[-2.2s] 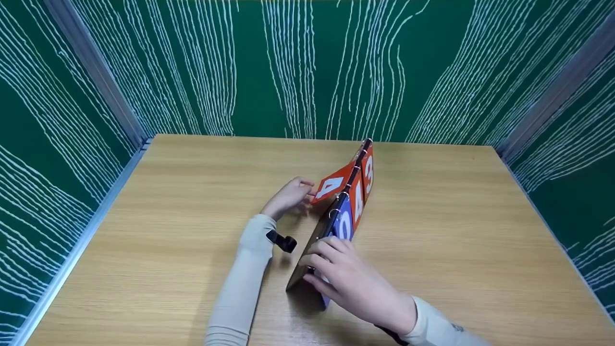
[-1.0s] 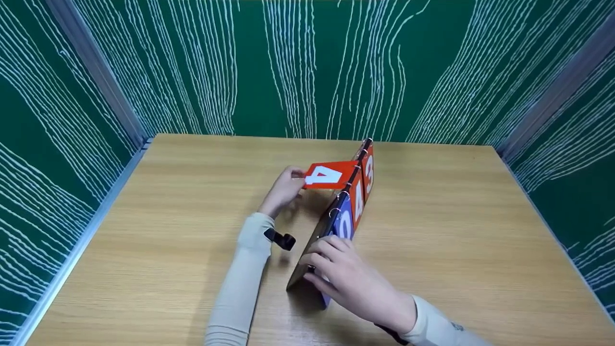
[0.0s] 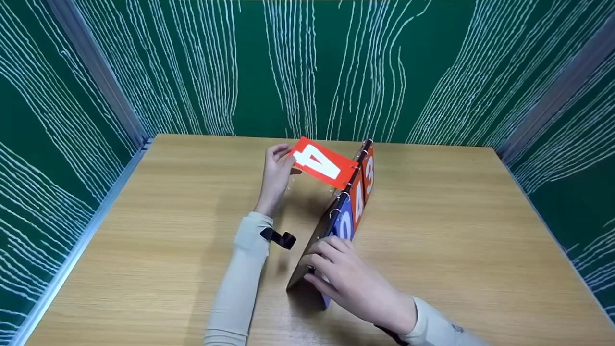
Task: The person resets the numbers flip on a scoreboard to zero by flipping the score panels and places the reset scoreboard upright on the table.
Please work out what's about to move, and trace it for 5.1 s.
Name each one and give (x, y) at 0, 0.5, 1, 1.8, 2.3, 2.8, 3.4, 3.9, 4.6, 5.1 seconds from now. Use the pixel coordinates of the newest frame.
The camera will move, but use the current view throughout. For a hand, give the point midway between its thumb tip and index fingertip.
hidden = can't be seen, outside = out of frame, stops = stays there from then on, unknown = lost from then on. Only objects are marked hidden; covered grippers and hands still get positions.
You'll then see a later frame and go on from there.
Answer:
red number card: (323, 163) (325, 156) (330, 151) (339, 147) (346, 147) (364, 148) (376, 200) (364, 202) (359, 202) (359, 202)
left hand: (303, 147) (311, 141) (324, 141) (341, 151) (347, 157) (356, 163) (363, 172) (365, 178) (364, 178) (356, 173)

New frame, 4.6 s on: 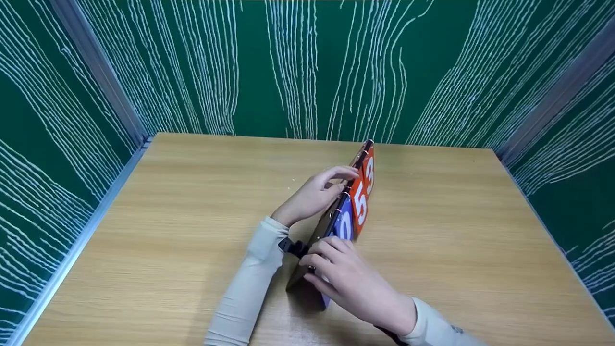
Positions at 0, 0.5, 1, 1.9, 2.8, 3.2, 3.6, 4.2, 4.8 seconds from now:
left hand: (364, 178) (356, 173) (347, 178) (351, 195) (347, 196) (346, 194) (340, 201) (338, 202) (339, 206)

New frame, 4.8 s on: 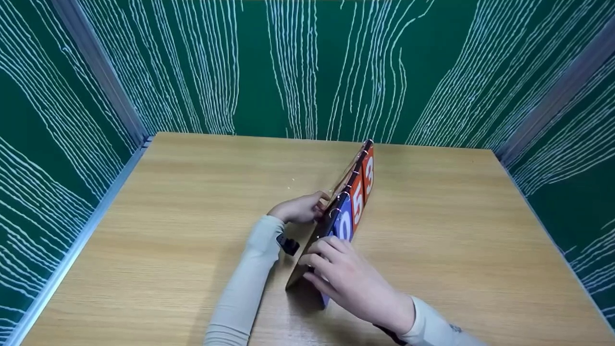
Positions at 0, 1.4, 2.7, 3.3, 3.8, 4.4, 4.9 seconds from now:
red number card: hidden (330, 199) (327, 194) (328, 191) (328, 187) (326, 181) (324, 174)
left hand: (338, 206) (332, 205) (329, 203) (324, 192) (322, 184) (320, 177) (317, 169)

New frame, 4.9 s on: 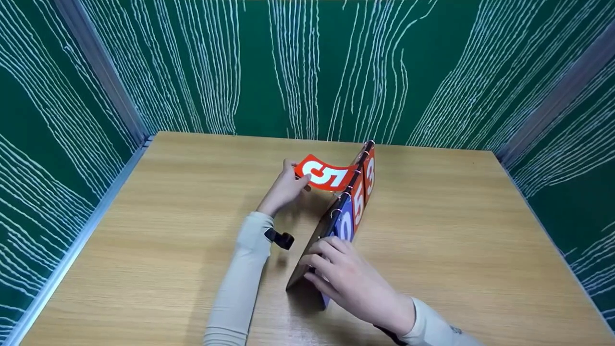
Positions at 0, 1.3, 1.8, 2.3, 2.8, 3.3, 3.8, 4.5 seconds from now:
red number card: (325, 174) (323, 161) (327, 155) (333, 150) (345, 148) (370, 151) (379, 162) (390, 181)
left hand: (318, 169) (316, 154) (323, 146) (338, 151) (356, 165) (363, 176) (365, 180) (367, 185)

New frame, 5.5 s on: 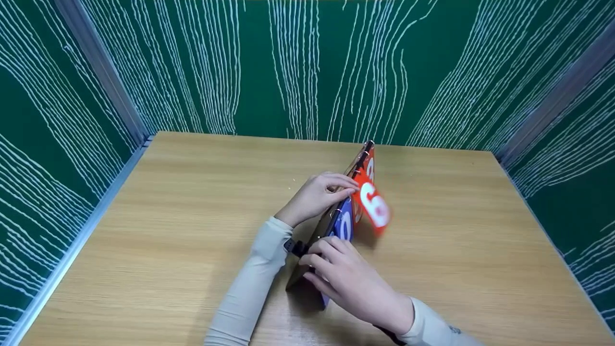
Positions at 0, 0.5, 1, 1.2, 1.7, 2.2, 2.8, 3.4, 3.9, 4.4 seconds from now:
red number card: (372, 204) (360, 205) stops
left hand: (370, 187) (370, 186) (362, 173) (360, 177) (357, 183) (353, 189) (348, 200) (345, 204) stops

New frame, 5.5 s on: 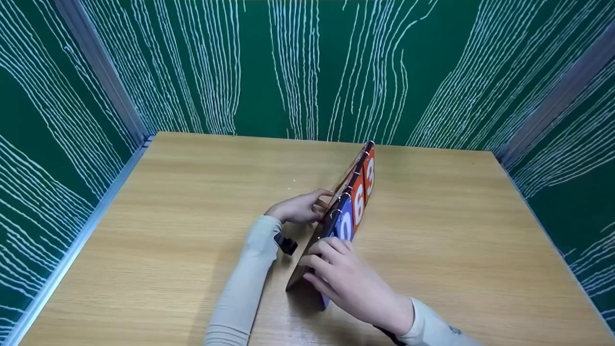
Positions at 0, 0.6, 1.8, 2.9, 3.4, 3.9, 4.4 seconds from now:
red number card: hidden (334, 197) (331, 188) (329, 191) (326, 181) (323, 171) (323, 160)
left hand: (342, 204) (338, 202) (324, 198) (321, 193) (315, 182) (307, 160) (304, 146)

